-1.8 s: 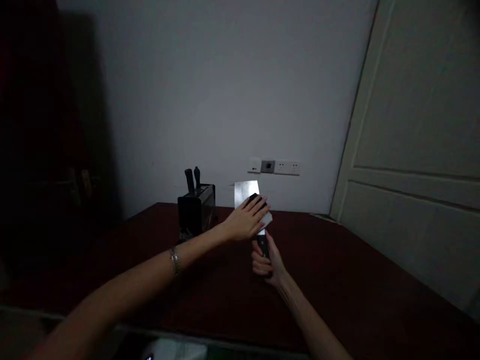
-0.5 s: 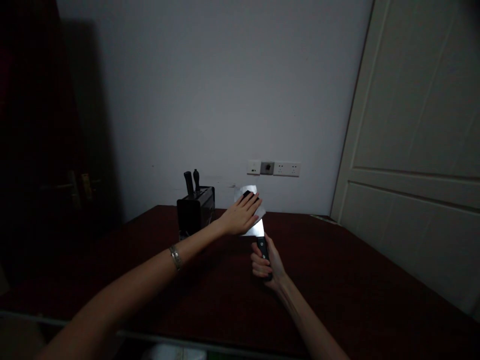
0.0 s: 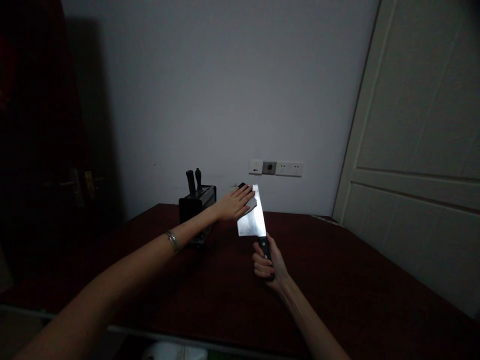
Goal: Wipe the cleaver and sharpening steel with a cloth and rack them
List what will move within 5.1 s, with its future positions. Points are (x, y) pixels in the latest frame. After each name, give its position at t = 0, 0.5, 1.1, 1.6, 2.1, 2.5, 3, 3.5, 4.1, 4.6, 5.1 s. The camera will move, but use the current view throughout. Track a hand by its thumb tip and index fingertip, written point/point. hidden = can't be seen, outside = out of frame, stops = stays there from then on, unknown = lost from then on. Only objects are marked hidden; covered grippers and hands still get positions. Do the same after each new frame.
black and grey cloth: (247, 197) (256, 218) (258, 220) (259, 221) (256, 221) (261, 221) (245, 197) (224, 196) (257, 215) (254, 225) (254, 229)
left hand: (250, 208)/(255, 194) (255, 235)/(266, 217) (260, 234)/(265, 214) (259, 235)/(267, 214) (259, 237)/(264, 213) (264, 236)/(269, 215) (247, 189)/(247, 180) (221, 180)/(224, 182) (257, 223)/(268, 218) (255, 227)/(261, 219) (255, 235)/(259, 221)
right hand: (265, 234)/(265, 256) (266, 234)/(266, 255) (265, 234)/(264, 254) (264, 234)/(261, 255) (262, 236)/(259, 256) (263, 236)/(261, 256) (259, 238)/(251, 248) (251, 240)/(253, 250) (250, 241)/(257, 247) (248, 243)/(254, 248) (247, 244)/(252, 250)

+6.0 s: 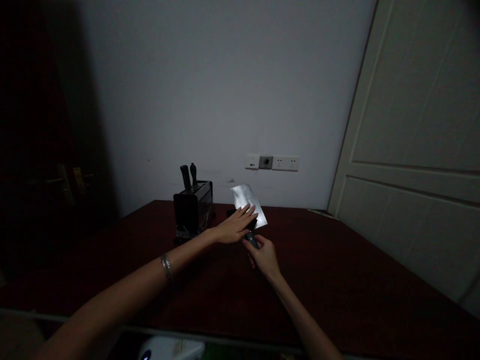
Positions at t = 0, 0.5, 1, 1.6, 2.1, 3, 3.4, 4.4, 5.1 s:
steel cleaver with black handle: (250, 213) (250, 212) (250, 211) (248, 212) (246, 211) (251, 213) (262, 212) (259, 208) (255, 210)
black and grey cloth: (246, 222) (249, 217) (249, 219) (250, 224) (248, 224) (253, 220) (244, 228) (241, 250) (243, 249)
left hand: (251, 233)/(260, 215) (250, 227)/(253, 213) (250, 227)/(253, 226) (248, 230)/(251, 230) (247, 230)/(247, 232) (254, 228)/(254, 227) (241, 217)/(243, 218) (228, 239)/(236, 237) (243, 231)/(260, 213)
right hand: (243, 239)/(248, 245) (245, 238)/(249, 244) (245, 239)/(250, 245) (245, 240)/(247, 244) (242, 241)/(245, 246) (245, 239)/(248, 245) (252, 232)/(256, 239) (251, 225)/(251, 233) (253, 206)/(248, 210)

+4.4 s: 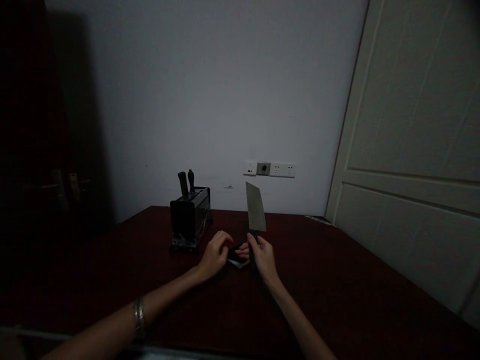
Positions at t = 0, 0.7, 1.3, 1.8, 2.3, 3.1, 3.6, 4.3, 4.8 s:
steel cleaver with black handle: (256, 216) (251, 218) (246, 218) (235, 191) (208, 151) (194, 159) (192, 163) stops
left hand: (224, 247)/(233, 245) (239, 239)/(256, 221) (244, 231)/(258, 222) (234, 192)/(242, 184) (208, 117)/(209, 111) (198, 124)/(200, 121) (197, 128)/(199, 125) (198, 131)/(201, 129) (197, 133)/(200, 131)
right hand: (247, 234)/(247, 241) (250, 214)/(245, 218) (244, 213)/(239, 220) (252, 202)/(230, 220) (264, 231)/(254, 239) (269, 244)/(262, 245) stops

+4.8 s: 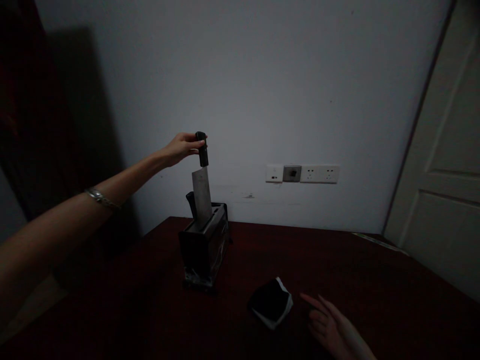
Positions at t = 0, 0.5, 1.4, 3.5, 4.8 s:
steel cleaver with black handle: (202, 186) (202, 189) (205, 202) (206, 206) (206, 206)
left hand: (205, 144)/(209, 140) (205, 148)/(209, 145) (207, 176)/(208, 172) (195, 195)/(204, 199) (197, 181)/(199, 183)

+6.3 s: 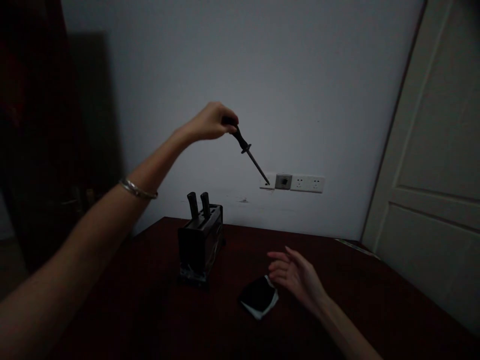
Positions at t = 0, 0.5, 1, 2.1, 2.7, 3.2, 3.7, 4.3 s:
black and grey cloth: (259, 297) (259, 297) (259, 297) (260, 297) (271, 285) (276, 287) (277, 293) (275, 293)
sharpening steel with black handle: (250, 154) (301, 240) (293, 257) (280, 282) (276, 291) (274, 288) (266, 287) (266, 288)
left hand: (235, 133)/(238, 128) (258, 231)/(261, 220) (256, 276)/(256, 263) (253, 307)/(245, 297) (263, 271)/(267, 276) (263, 285)/(267, 282) (271, 300)/(270, 295) (274, 299)/(271, 297)
right hand: (283, 249)/(268, 255) (293, 248)/(264, 240) (285, 255)/(269, 250) (283, 295)/(276, 301) (277, 297)/(272, 308) (275, 300)/(271, 309) (271, 303)/(265, 312) (269, 304)/(265, 314)

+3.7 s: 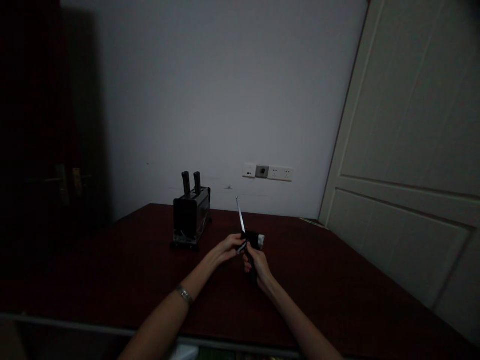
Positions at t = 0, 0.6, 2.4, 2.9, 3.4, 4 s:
black and grey cloth: (252, 241) (251, 242) (247, 211) (242, 221) (247, 236) (253, 239)
sharpening steel with black handle: (245, 235) (244, 236) (251, 249) (254, 238) (250, 232) (249, 232)
left hand: (248, 243)/(247, 242) (250, 243)/(248, 244) (243, 201)/(243, 203) (239, 220)/(241, 218) (244, 231)/(244, 232) (250, 241)/(249, 238)
right hand: (247, 242)/(243, 252) (246, 243)/(243, 255) (253, 249)/(248, 264) (257, 236)/(251, 251) (252, 233)/(247, 245) (251, 233)/(246, 247)

